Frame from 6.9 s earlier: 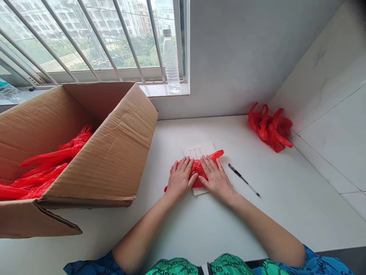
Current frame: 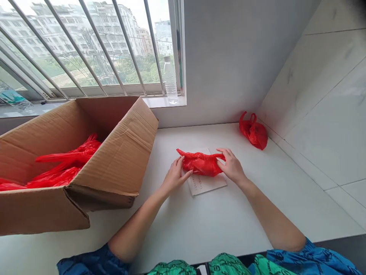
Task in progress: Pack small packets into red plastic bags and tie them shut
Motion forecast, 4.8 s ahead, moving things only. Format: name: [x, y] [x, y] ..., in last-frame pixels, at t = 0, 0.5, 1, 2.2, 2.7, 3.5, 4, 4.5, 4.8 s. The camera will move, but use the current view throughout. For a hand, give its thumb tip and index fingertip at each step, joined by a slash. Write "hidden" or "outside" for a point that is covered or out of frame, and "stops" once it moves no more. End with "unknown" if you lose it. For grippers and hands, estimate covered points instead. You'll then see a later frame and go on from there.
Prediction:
tied red plastic bag: [202, 164] [198, 165] [196, 168] [200, 170] [207, 172] [198, 175] [203, 174] stops
left hand: [192, 171]/[186, 157] [185, 162]/[180, 157] [170, 158]/[172, 162] [197, 173]/[196, 162] [197, 174]/[197, 165] [190, 168]/[193, 163] [201, 178]/[202, 165] [202, 181]/[204, 168] [201, 182]/[205, 168]
right hand: [219, 160]/[216, 152] [212, 164]/[211, 155] [207, 174]/[210, 175] [199, 176]/[201, 161] [219, 254]/[221, 260] [204, 166]/[206, 169] [208, 173]/[204, 165] [203, 177]/[202, 161] [204, 177]/[203, 161]

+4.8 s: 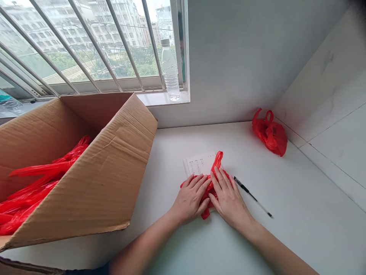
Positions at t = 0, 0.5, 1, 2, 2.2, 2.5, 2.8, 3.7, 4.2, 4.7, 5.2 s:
tied red plastic bag: [209, 189] [209, 187] [209, 187] [208, 186] [208, 187] [209, 186] [207, 188] [200, 178] [203, 178] [206, 180] [208, 182]
left hand: [209, 199]/[214, 181] [208, 197]/[212, 180] [208, 198]/[212, 180] [208, 197]/[212, 180] [208, 198]/[212, 180] [208, 195]/[211, 181] [197, 181]/[200, 177] [188, 173]/[192, 175] [190, 177]/[198, 169] [202, 186]/[204, 173] [197, 181]/[202, 177]
right hand: [211, 191]/[210, 172] [211, 191]/[210, 173] [211, 191]/[209, 173] [211, 191]/[209, 173] [210, 191]/[208, 174] [210, 190]/[208, 172] [221, 182]/[217, 174] [217, 179]/[215, 174] [216, 184]/[221, 163] [217, 183]/[221, 164] [218, 182]/[219, 163]

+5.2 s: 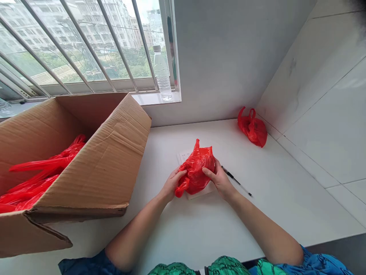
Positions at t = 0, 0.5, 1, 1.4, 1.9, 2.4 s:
tied red plastic bag: [197, 170] [196, 173] [196, 173] [196, 172] [194, 170] [194, 183]
left hand: [188, 169]/[192, 167] [194, 174]/[192, 166] [194, 174]/[192, 167] [193, 174]/[192, 167] [189, 170]/[188, 164] [183, 187]/[187, 193]
right hand: [205, 168]/[207, 154] [203, 171]/[205, 158] [203, 171]/[205, 159] [202, 171]/[204, 160] [206, 166]/[204, 163] [205, 178]/[198, 173]

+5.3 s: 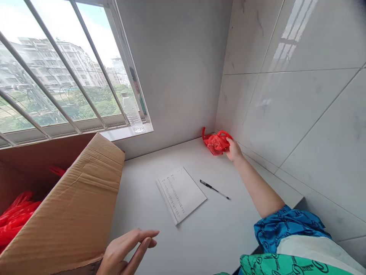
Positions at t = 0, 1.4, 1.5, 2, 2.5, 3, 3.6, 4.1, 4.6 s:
tied red plastic bag: [218, 143] [175, 187] [174, 187] [173, 187] [175, 189] [179, 193] [176, 197] [170, 187] [173, 192]
left hand: [149, 244]/[158, 235] [159, 194]/[163, 202] [158, 194]/[161, 203] [156, 193]/[160, 202] [154, 196]/[162, 194] [179, 206]/[178, 200] [167, 197]/[168, 193] [170, 200]/[171, 193] [164, 201]/[169, 194]
right hand: [226, 136]/[221, 136] [190, 180]/[186, 179] [190, 181]/[186, 179] [188, 191]/[186, 180] [191, 185]/[191, 174] [189, 189]/[187, 195] [189, 190]/[189, 187] [185, 196]/[181, 190] [189, 194]/[182, 195]

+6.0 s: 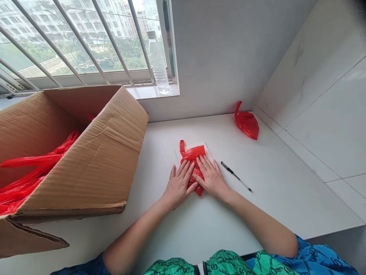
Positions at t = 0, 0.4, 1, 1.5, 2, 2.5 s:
right hand: [194, 175]/[196, 159] [195, 175]/[196, 159] [194, 176]/[197, 159] [194, 180]/[196, 159] [193, 183]/[197, 159] [194, 165]/[196, 153]

